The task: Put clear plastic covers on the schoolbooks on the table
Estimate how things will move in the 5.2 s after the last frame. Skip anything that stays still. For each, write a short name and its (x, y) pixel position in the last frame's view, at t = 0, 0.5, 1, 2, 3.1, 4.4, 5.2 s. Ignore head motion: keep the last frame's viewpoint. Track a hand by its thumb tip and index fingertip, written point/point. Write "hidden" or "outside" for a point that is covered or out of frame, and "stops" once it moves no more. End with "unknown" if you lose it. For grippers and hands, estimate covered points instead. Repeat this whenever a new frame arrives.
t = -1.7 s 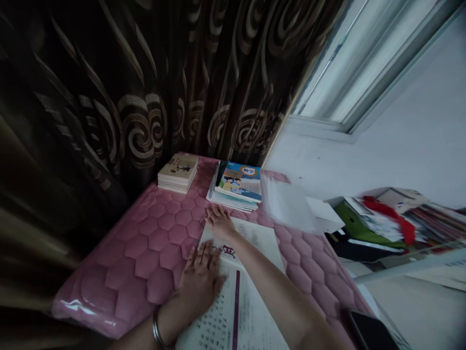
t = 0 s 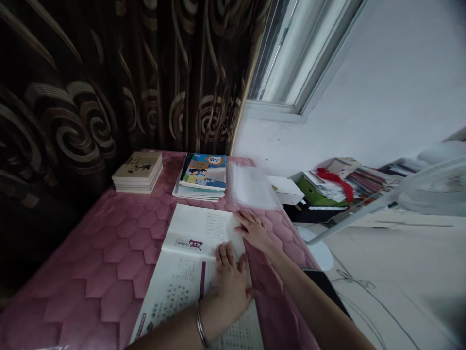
left hand: (261, 289)/(244, 253) (247, 254)/(237, 246) (221, 231)/(214, 213) (191, 222)/(183, 208) (191, 224)/(200, 210) unknown
right hand: (237, 227)/(235, 214) (237, 210)/(243, 210) (225, 209)/(226, 204) (226, 224)/(233, 213) (191, 222)/(198, 210) (227, 221)/(230, 218) (234, 210)/(240, 215)

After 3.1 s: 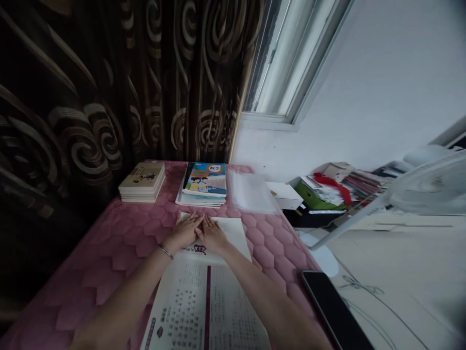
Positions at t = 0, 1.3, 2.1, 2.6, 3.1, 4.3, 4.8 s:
green and cream schoolbook with clear cover: (208, 275) (209, 276) (208, 272) (209, 249) (209, 244) (208, 253) (209, 253)
right hand: (195, 228)/(202, 217) (230, 227)/(232, 223) (236, 215)/(242, 220) (238, 194)/(239, 197) (251, 208)/(248, 212) (265, 299)/(244, 277) (204, 308)/(208, 274)

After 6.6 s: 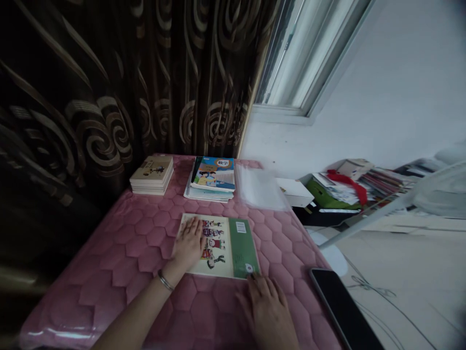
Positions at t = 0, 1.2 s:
green and cream schoolbook with clear cover: (216, 245) (230, 275)
left hand: (204, 237)/(201, 221) (209, 258)/(209, 238)
right hand: (241, 291)/(245, 277) (248, 274)/(240, 267)

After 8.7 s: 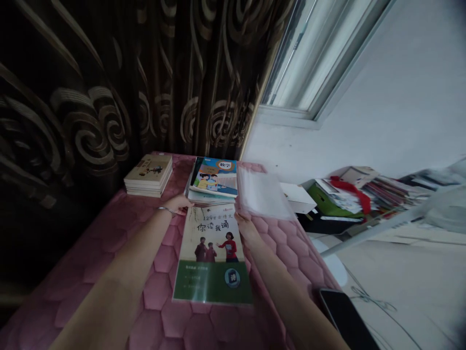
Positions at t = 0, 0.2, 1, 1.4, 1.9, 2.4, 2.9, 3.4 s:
left hand: (198, 206)/(194, 206) (196, 201)/(193, 202) (189, 209)/(185, 206) (198, 226)/(181, 214) (222, 245)/(226, 228) (202, 236)/(197, 221) (186, 233)/(187, 225) (181, 222)/(179, 217)

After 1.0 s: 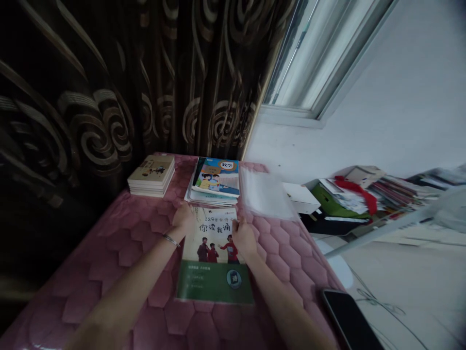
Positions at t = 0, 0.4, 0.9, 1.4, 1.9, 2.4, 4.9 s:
left hand: (191, 208)/(187, 205) (200, 225)/(184, 214) (224, 244)/(228, 228) (204, 236)/(199, 221) (188, 233)/(189, 225) (184, 222)/(181, 217) (202, 238)/(197, 223)
right hand: (236, 222)/(236, 220) (235, 223)/(236, 219) (231, 226)/(228, 220) (231, 228)/(227, 219) (234, 231)/(237, 233) (240, 225)/(238, 227) (238, 226)/(234, 233)

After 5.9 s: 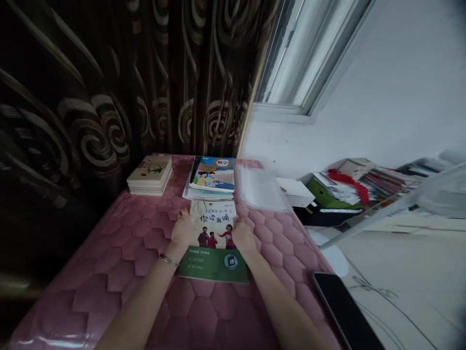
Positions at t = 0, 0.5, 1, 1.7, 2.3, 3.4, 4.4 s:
left hand: (190, 219)/(189, 211) (203, 232)/(206, 220) (201, 234)/(198, 219) (211, 220)/(209, 207) (208, 243)/(211, 228) (196, 282)/(196, 287) (198, 283)/(205, 277)
right hand: (235, 219)/(235, 223) (233, 222)/(232, 214) (231, 223)/(229, 216) (217, 218)/(217, 208) (217, 240)/(215, 226) (220, 283)/(216, 283) (234, 292)/(225, 282)

